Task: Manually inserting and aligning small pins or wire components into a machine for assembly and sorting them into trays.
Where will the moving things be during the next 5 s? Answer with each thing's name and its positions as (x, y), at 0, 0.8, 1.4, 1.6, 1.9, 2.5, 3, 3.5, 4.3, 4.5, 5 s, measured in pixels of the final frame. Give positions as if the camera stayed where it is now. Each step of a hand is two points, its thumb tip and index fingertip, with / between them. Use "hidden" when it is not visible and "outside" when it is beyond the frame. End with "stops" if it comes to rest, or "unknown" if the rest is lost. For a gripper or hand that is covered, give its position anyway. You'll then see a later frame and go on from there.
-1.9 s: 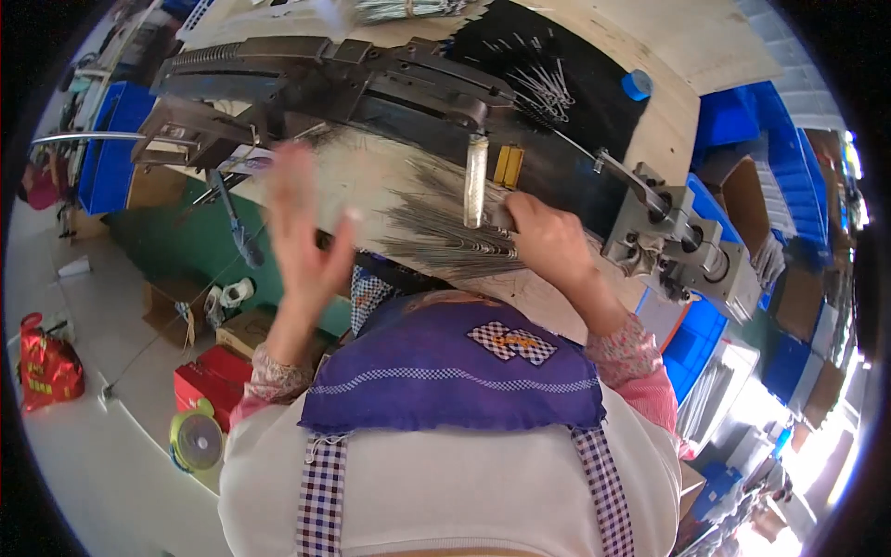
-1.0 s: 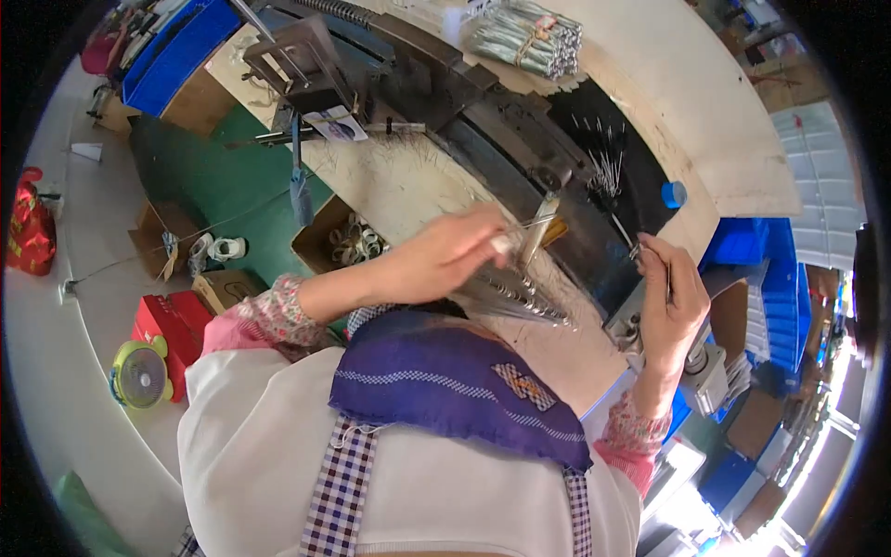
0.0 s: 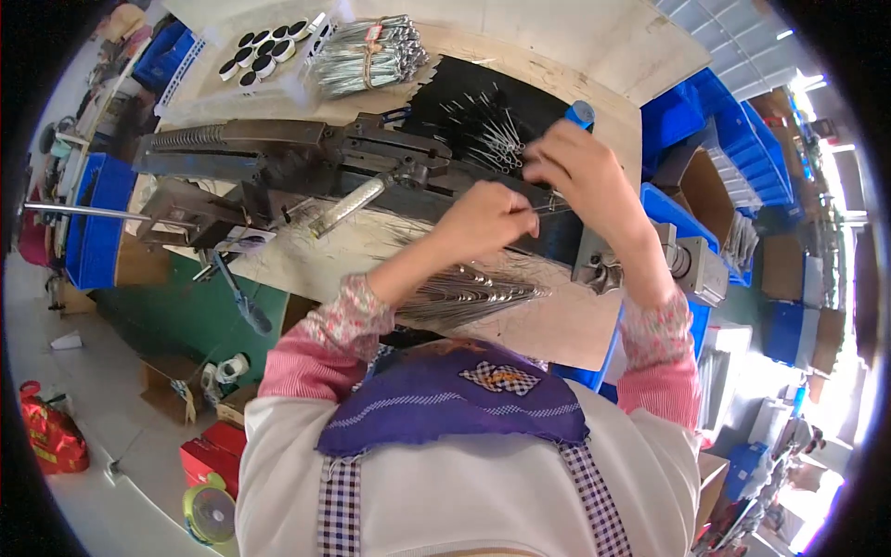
yellow bristle holder: (473, 223) (473, 223) (473, 223) (473, 221) (502, 228) (550, 158) (486, 167) (471, 162) (472, 153) (482, 162) (472, 167)
small flat metal plate: (505, 186) (483, 164) (502, 228) hidden hidden hidden (518, 134) (509, 134) (492, 135) (487, 135) (485, 159)
silver clamp lever: (348, 205) (363, 198) (434, 228) stops
looped wire brush stem: (551, 210) (528, 193) (509, 180) stops
left hand: (531, 225)/(525, 233) (359, 154)/(402, 182) (392, 225)/(393, 253) (283, 208)/(312, 225) (293, 216)/(310, 222) (476, 173)/(487, 189) (475, 174)/(498, 193) (414, 157)/(500, 159) (412, 155)/(489, 163) stops
right hand: (541, 165)/(541, 151) (472, 165)/(469, 159) (484, 213)/(505, 215) (474, 214)/(495, 215) (516, 224)/(522, 218) (574, 164)/(562, 143) (501, 155)/(488, 146) (492, 202)/(472, 170) (497, 177)/(481, 169) (511, 141)/(500, 133) (508, 171)/(508, 159)

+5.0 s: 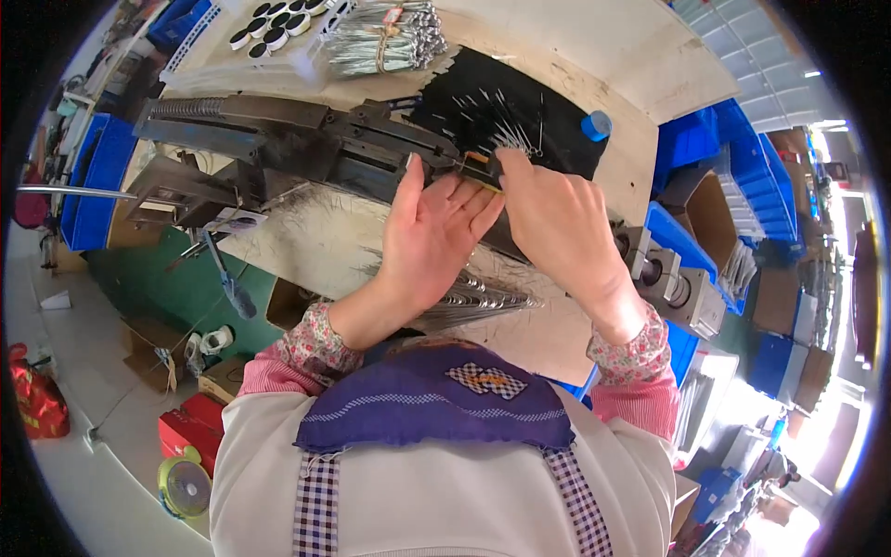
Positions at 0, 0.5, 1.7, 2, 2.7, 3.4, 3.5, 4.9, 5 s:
yellow bristle holder: (480, 170) (478, 185) (525, 240) stops
small flat metal plate: (496, 166) hidden (484, 252) (502, 263) (656, 275) (537, 206) (522, 203) (512, 165) (487, 158)
silver clamp lever: (433, 232) (433, 232) (433, 232) (433, 232) (433, 232) (433, 232) (441, 223) (347, 186) (341, 184)
blue-handled dispenser lever: (238, 298) (238, 298) (189, 228) (203, 255) (219, 295) hidden hidden (235, 297) (235, 297)
sliding steel clamp carriage: (394, 143) (394, 143) (394, 143) (394, 143) (394, 143) (394, 143) (399, 158) (431, 144) (431, 144)
looped wire brush stem: hidden hidden hidden hidden (594, 265) (474, 216) (461, 211) hidden hidden
left hand: (412, 151)/(492, 168) (453, 165)/(482, 174) (190, 222)/(236, 186) (215, 246)/(246, 223) (238, 283)/(193, 283) (433, 254)/(443, 268) (440, 250)/(447, 270) (451, 174)/(454, 156) (425, 209)/(443, 227)
right hand: (518, 181)/(520, 169) (516, 236)/(514, 213) (486, 257)/(487, 246) (493, 266)/(497, 254) (681, 240)/(667, 242) (550, 221)/(551, 200) (542, 219)/(539, 197) (505, 164)/(497, 151) (489, 159)/(481, 148)

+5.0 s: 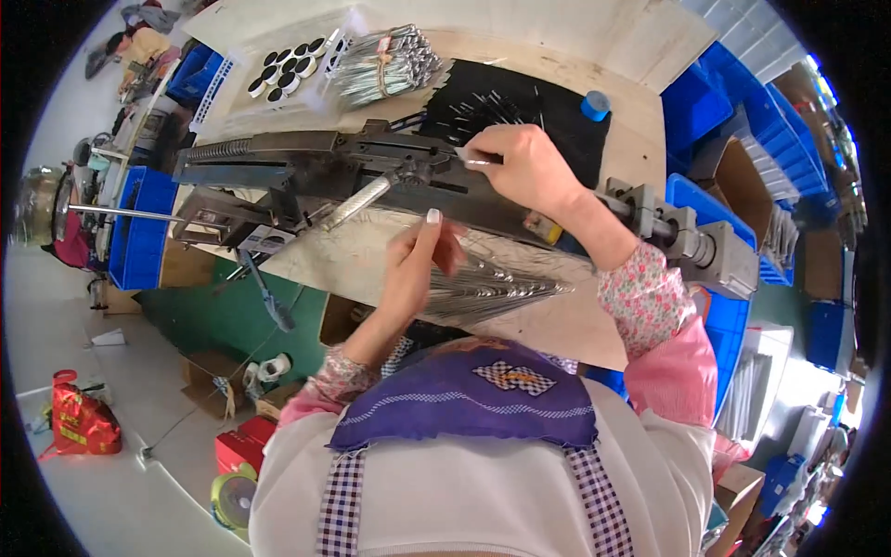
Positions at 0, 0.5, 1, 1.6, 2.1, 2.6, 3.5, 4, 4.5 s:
yellow bristle holder: (543, 227) hidden hidden hidden (631, 234) (537, 139) (492, 172) (485, 177) (482, 172)
small flat metal plate: (480, 159) (472, 186) (510, 263) (549, 252) (669, 227) (620, 186) (531, 130) (489, 169) (489, 164)
silver clamp lever: (355, 203) (355, 214) (439, 232) stops
left hand: (432, 214)/(453, 229) (368, 198)/(383, 221) (399, 237)/(409, 256) (325, 231)/(343, 235) (532, 181)/(535, 207) (499, 173)/(512, 192) (434, 156)/(505, 162) (430, 179)/(496, 172) (424, 166)/(495, 165)
right hand: (483, 160)/(473, 150) (490, 186)/(483, 182) (500, 263)/(503, 224) (543, 249)/(554, 237) (638, 211)/(637, 208) (552, 135)/(539, 120) (560, 159)/(530, 137) (516, 171)/(503, 162) (515, 168)/(504, 159)

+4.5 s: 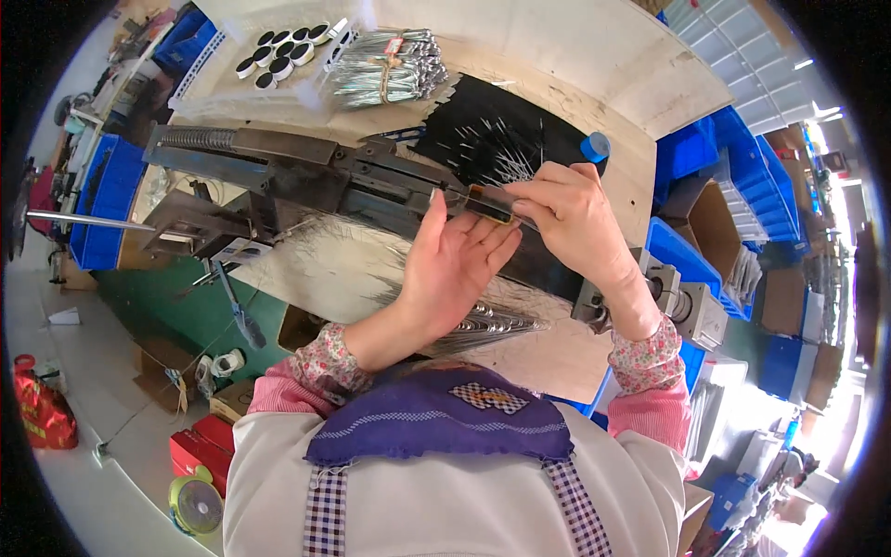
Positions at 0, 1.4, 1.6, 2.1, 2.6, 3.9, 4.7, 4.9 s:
yellow bristle holder: (489, 203) (486, 195) (488, 188) (525, 242) (519, 252) stops
small flat metal plate: (498, 196) (500, 197) hidden hidden hidden (529, 264) (525, 205) (488, 192)
silver clamp lever: (445, 268) (445, 268) (445, 268) (445, 268) (445, 268) (356, 233) stops
blue-handled dispenser lever: (249, 327) (249, 327) (249, 327) (249, 327) (190, 327) (250, 330) stops
looped wire brush stem: (526, 223) (526, 223) (526, 223) (526, 223) (526, 223) (505, 233) hidden hidden
looped wire brush stem: hidden hidden hidden hidden (556, 290) (275, 254) hidden hidden
left hand: (432, 190)/(503, 198) (420, 189)/(472, 223) (443, 176)/(486, 200) (497, 289)/(513, 257) (204, 321)/(165, 317) (299, 259)/(312, 269) (424, 202)/(444, 197) (396, 240)/(429, 256)
right hand: (524, 205)/(514, 194) (524, 218)/(529, 208) (520, 217)/(518, 206) (487, 301)/(487, 289) (576, 289)/(583, 279) (544, 253)/(542, 239) (499, 203)/(498, 190) (471, 195)/(475, 183)

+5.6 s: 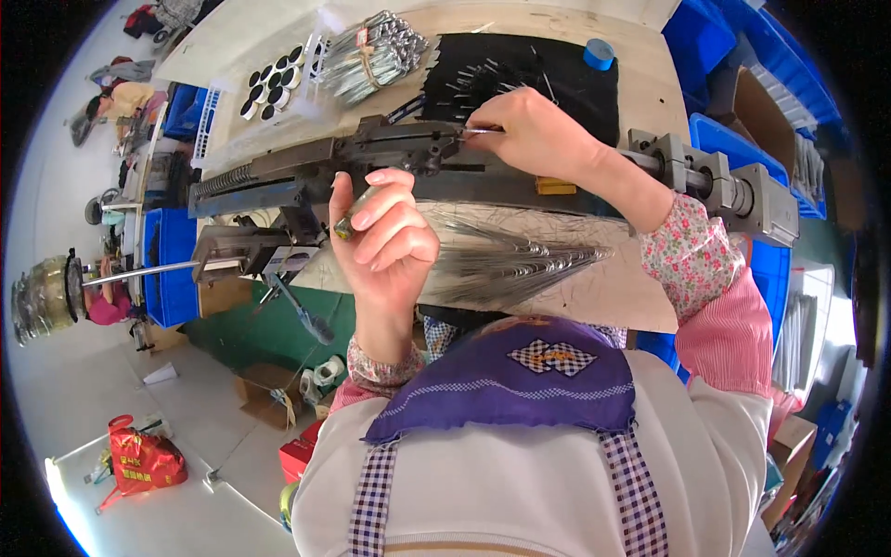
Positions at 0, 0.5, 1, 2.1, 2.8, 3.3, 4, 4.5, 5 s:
yellow bristle holder: (555, 187) (558, 196) (560, 205) (511, 136) (518, 139) (512, 145) (506, 139) (512, 150) (493, 142)
small flat metal plate: (483, 131) hidden hidden (528, 109) (525, 97) (564, 178) (564, 169) (496, 136) (508, 131)
silver clamp lever: (358, 212) (450, 216) stops
left hand: (337, 177)/(370, 178) (429, 238)/(435, 239) (335, 236)/(353, 240) (498, 149)/(518, 163) (451, 135)/(523, 128) (452, 137)/(517, 131) (456, 136)/(518, 128) (452, 145)/(513, 135) (441, 145)/(498, 131)
right hand: (475, 142)/(469, 132) (525, 199)/(505, 180) (568, 203)/(571, 194) (516, 127)/(508, 127) (519, 123)/(516, 129) (577, 171)/(557, 142) (578, 163)/(561, 140) (539, 139)/(518, 123) (531, 132)/(528, 126)

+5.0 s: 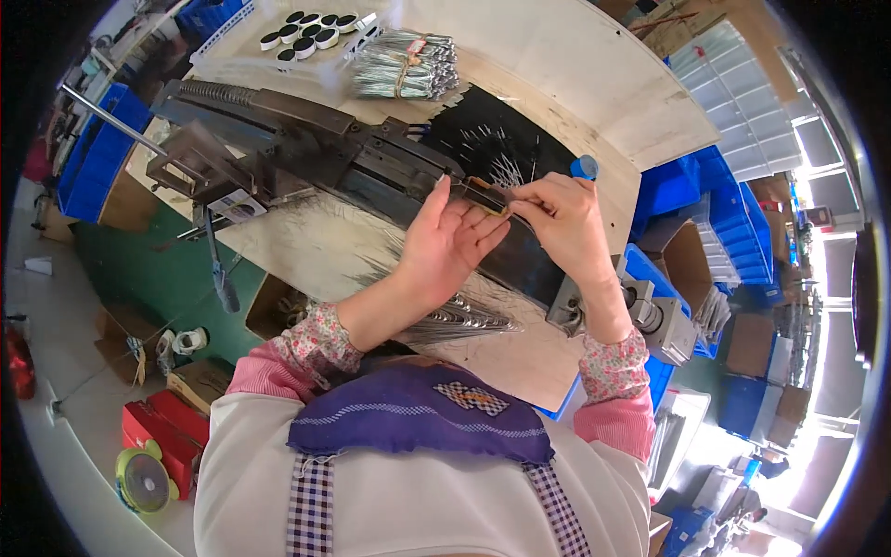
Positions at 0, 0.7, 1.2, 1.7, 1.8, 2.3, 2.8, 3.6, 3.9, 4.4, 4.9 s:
yellow bristle holder: (486, 196) (487, 195) (483, 197) (488, 196) (486, 195) (481, 187) (513, 244) (532, 280) stops
small flat metal plate: (501, 194) (494, 189) (489, 187) (499, 179) (529, 156) hidden hidden (619, 326) (595, 280) (512, 231) hidden
silver clamp lever: (437, 241) (437, 241) (437, 241) (437, 241) (437, 241) (437, 241) (437, 241) (437, 241) (437, 241) (408, 192) (352, 199)
sliding steel clamp carriage: (401, 162) (401, 162) (401, 162) (401, 162) (401, 162) (401, 162) (401, 162) (401, 162) (401, 162) (420, 163) (406, 162)
looped wire brush stem: hidden hidden hidden hidden hidden hidden hidden (537, 303) (536, 286) (535, 260) (534, 238)
left hand: (443, 176)/(494, 190) (441, 168)/(495, 191) (427, 172)/(488, 195) (430, 169)/(493, 193) (429, 171)/(492, 192) (442, 164)/(480, 195) (479, 263)/(492, 238) (360, 292)/(339, 233) (418, 283)/(419, 289) (375, 194)/(390, 203) (530, 254)/(520, 263)
right hand: (519, 204)/(519, 198) (510, 197)/(510, 186) (508, 194)/(508, 180) (518, 191)/(521, 177) (527, 191)/(532, 172) (507, 213)/(511, 204) (463, 293)/(466, 288) (582, 301)/(576, 295) (560, 263)/(558, 251) (525, 235)/(526, 226) (555, 194)/(568, 190)

